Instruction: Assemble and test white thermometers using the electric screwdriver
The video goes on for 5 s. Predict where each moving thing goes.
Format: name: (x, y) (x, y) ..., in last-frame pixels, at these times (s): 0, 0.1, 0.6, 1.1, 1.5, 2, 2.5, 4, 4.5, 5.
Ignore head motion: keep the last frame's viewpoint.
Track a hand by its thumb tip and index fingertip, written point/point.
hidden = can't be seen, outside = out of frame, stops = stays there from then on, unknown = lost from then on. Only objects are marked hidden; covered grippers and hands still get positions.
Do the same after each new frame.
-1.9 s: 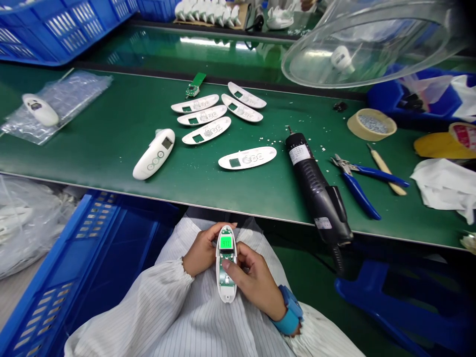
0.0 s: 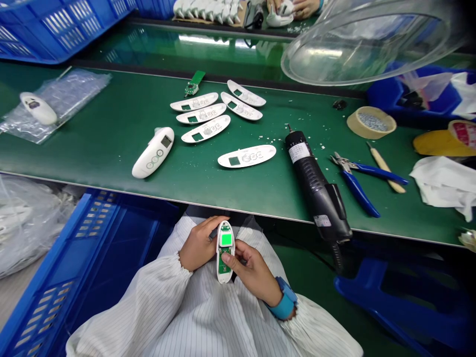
white thermometer with exposed circuit board: (225, 251) (225, 252) (226, 252) (225, 252) (225, 251) (225, 249) (227, 248) (230, 235) stops
left hand: (220, 232)/(228, 218) (221, 233)/(229, 218) (222, 237)/(229, 220) (223, 237)/(229, 221) (224, 236)/(230, 222) (224, 235)/(230, 221) (224, 235)/(232, 218) (230, 237)/(231, 212) stops
right hand: (223, 254)/(227, 258) (223, 254)/(228, 258) (223, 253)/(228, 259) (222, 253)/(224, 255) (224, 252)/(226, 255) (225, 251)/(224, 252) (226, 250)/(228, 254) (228, 240)/(231, 242) (228, 240)/(232, 243) (229, 241)/(233, 245)

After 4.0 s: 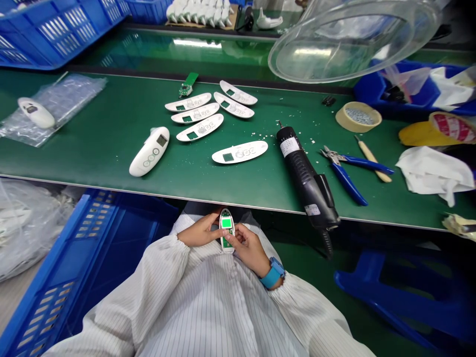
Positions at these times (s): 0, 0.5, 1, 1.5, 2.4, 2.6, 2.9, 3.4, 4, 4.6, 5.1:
white thermometer with exposed circuit board: (227, 230) (226, 230) (228, 232) (228, 234) (230, 233) (229, 234) (230, 234) (222, 261) (174, 173) (168, 157) (170, 157)
white thermometer with green display: (150, 152) (150, 152) (150, 152) (150, 152) (150, 152) (150, 152) (150, 152) (150, 152) (97, 154) (181, 247) (211, 241)
left hand: (227, 232)/(228, 208) (228, 232)/(230, 212) (228, 232)/(231, 218) (231, 230)/(232, 224) (233, 230)/(232, 227) (233, 230)/(231, 225) (231, 231)/(230, 217) (193, 251)/(192, 208) (69, 151)/(104, 158) (173, 245)/(192, 241) (211, 240)/(221, 246)
right hand: (225, 234)/(228, 236) (225, 235)/(229, 238) (226, 235)/(231, 240) (227, 234)/(232, 239) (229, 234)/(233, 240) (229, 234)/(233, 239) (229, 236)/(232, 241) (220, 273)/(220, 267) (169, 168)/(177, 177) (165, 165)/(175, 142) (229, 225)/(229, 209)

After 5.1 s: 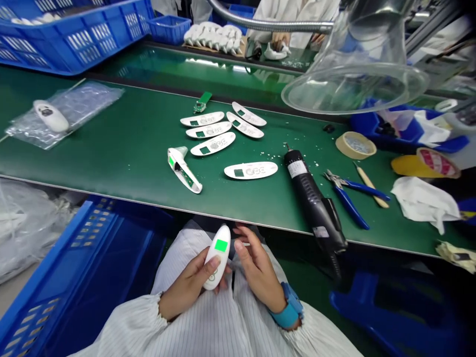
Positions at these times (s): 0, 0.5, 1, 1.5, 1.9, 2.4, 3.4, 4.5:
white thermometer with green display: (217, 257) (225, 256) (227, 255) (234, 232) (243, 185) (262, 168) (270, 190) (262, 190)
black electric screwdriver: (315, 201) (315, 201) (315, 201) (315, 201) (356, 210) outside hidden hidden
left hand: (220, 257)/(227, 263) (230, 259)/(238, 253) (231, 261)/(240, 245) (259, 270)/(245, 251) (262, 190)/(255, 182) (307, 166)/(288, 166) (301, 178)/(289, 175) (293, 182)/(279, 183)
right hand: (238, 241)/(236, 224) (238, 242)/(233, 224) (237, 243)/(233, 224) (355, 205)/(328, 184) (352, 200)/(334, 189) outside unknown

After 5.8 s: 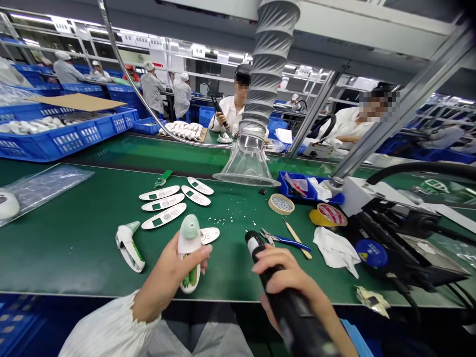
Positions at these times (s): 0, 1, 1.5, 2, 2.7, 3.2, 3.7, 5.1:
white thermometer with green display: (190, 253) (199, 322) (158, 356) (123, 336) outside outside outside outside
white oval thermometer front cover: hidden hidden hidden (143, 314) (82, 245) (79, 241) stops
left hand: (211, 244)/(208, 240) (180, 290)/(198, 292) unknown

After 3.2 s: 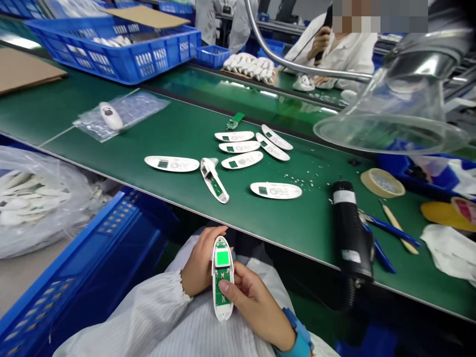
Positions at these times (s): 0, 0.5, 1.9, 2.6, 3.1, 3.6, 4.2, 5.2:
white thermometer with green display: (222, 278) (238, 275) (237, 271) stops
left hand: (226, 253)/(226, 228) (232, 248)/(235, 237) (235, 244)/(234, 238) (235, 243)/(234, 239) (235, 242)/(236, 240) (233, 243)/(234, 236) (233, 243)/(235, 234) (234, 242)/(237, 242)
right hand: (221, 281)/(217, 279) (237, 278)/(235, 280) (236, 273)/(235, 272) (237, 271)/(234, 267) stops

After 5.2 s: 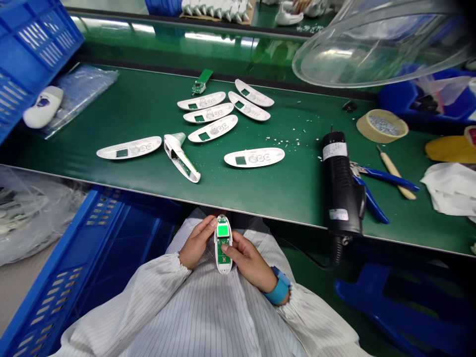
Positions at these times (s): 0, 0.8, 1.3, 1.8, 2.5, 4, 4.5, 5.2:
white thermometer with green display: (223, 244) (223, 242) (224, 234) (223, 244) stops

